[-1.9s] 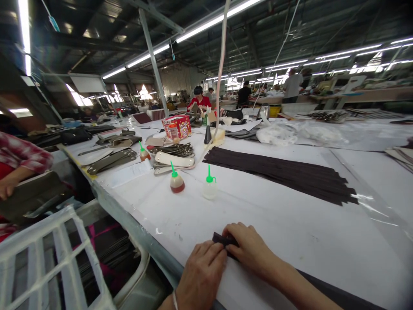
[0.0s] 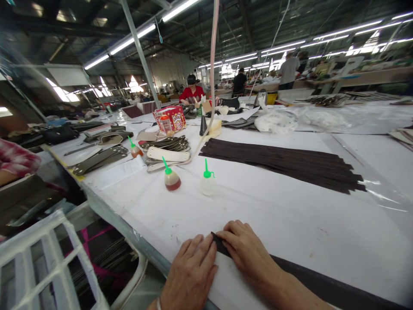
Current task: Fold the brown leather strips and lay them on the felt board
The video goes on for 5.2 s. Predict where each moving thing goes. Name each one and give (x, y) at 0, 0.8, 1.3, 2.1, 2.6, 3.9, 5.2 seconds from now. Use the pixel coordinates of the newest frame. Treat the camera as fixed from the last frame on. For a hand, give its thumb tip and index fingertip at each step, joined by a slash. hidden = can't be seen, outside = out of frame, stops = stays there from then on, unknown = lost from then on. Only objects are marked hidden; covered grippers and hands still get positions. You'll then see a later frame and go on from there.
dark brown leather strip: (316, 281) (310, 278) (312, 279) (328, 285) (330, 287) outside outside
left hand: (215, 263)/(219, 243) (208, 262)/(216, 243) (206, 259)/(216, 248) (210, 250)/(228, 237) (212, 251)/(232, 242) (261, 272)/(280, 261) (332, 300)/(360, 301)
right hand: (225, 239)/(215, 238) (223, 250)/(214, 241) (231, 243)/(213, 229) (237, 253)/(235, 254) (255, 260)/(251, 263) (319, 288)/(323, 300) outside

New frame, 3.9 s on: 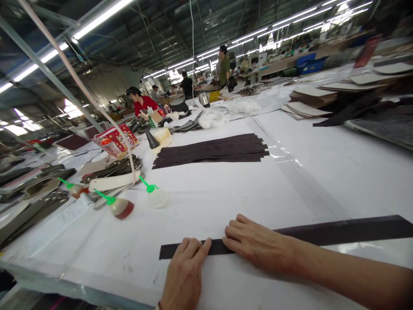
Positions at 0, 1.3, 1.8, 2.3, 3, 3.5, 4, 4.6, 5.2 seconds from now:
dark brown leather strip: (268, 239) (278, 244) (276, 245) (272, 245) (261, 247) (264, 248) (269, 247) (273, 248) (283, 248)
left hand: (198, 256)/(213, 238) (237, 250)/(254, 241) (245, 257)/(265, 239) (246, 256)/(271, 240) (290, 256)/(309, 238) (295, 253)/(325, 240) (321, 247)/(343, 238) (329, 246)/(363, 238) (360, 240)/(387, 250)
right hand: (235, 245)/(237, 253) (272, 244)/(273, 249) (297, 244)/(291, 246) (325, 243)/(315, 245) (344, 245)/(337, 247) (379, 245)/(375, 251) (387, 245)/(387, 251) (405, 249)/(406, 255) outside/(408, 247)

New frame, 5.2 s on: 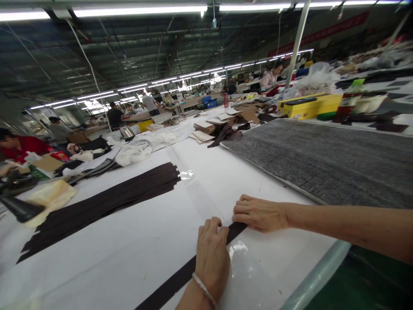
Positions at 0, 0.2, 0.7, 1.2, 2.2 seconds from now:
dark brown leather strip: (174, 282) (179, 279) (184, 273) (186, 272) (164, 292)
left hand: (218, 236)/(231, 233) (222, 236)/(235, 228) (228, 239)/(235, 223) (233, 234)/(242, 217) (211, 249)/(222, 240)
right hand: (244, 223)/(237, 225) (244, 220)/(237, 223) (247, 220)/(242, 222) (254, 215)/(245, 215) (254, 231)/(228, 227)

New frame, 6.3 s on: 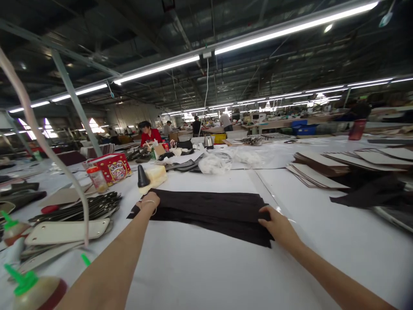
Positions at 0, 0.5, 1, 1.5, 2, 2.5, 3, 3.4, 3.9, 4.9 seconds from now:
right hand: (261, 219)/(260, 213) (275, 223)/(268, 214) unknown

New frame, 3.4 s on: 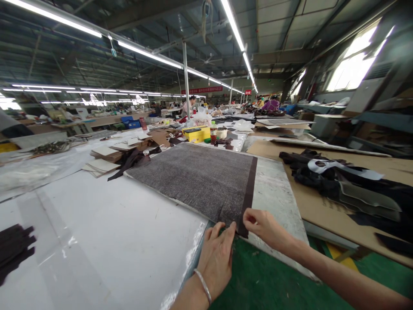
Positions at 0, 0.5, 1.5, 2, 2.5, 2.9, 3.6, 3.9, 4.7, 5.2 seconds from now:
dark brown leather strip: (250, 185) (251, 184) (250, 186) (275, 151) (285, 146) (232, 229) outside hidden hidden hidden
left hand: (225, 251)/(236, 224) (221, 254)/(233, 219) (225, 256)/(242, 235) (229, 258)/(242, 235) (225, 259)/(238, 237) (146, 272)/(152, 241) unknown
right hand: (248, 219)/(248, 225) (242, 230)/(241, 233) (262, 194)/(263, 198) (327, 109)/(328, 124) (293, 92)/(300, 105) (157, 229)/(152, 235) unknown

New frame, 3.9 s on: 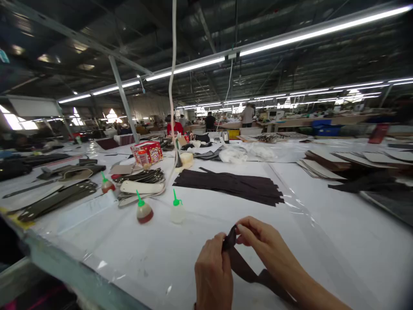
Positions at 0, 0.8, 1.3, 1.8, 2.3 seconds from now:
dark brown leather strip: (274, 285) (278, 302) outside outside outside
left hand: (220, 248)/(228, 236) (216, 254)/(218, 237) (210, 270)/(217, 259) (220, 277)/(227, 278) (221, 283)/(229, 281)
right hand: (237, 225)/(236, 235) (232, 239)/(236, 264) (234, 265)/(236, 272) (233, 270)/(230, 258) (234, 280)/(227, 256)

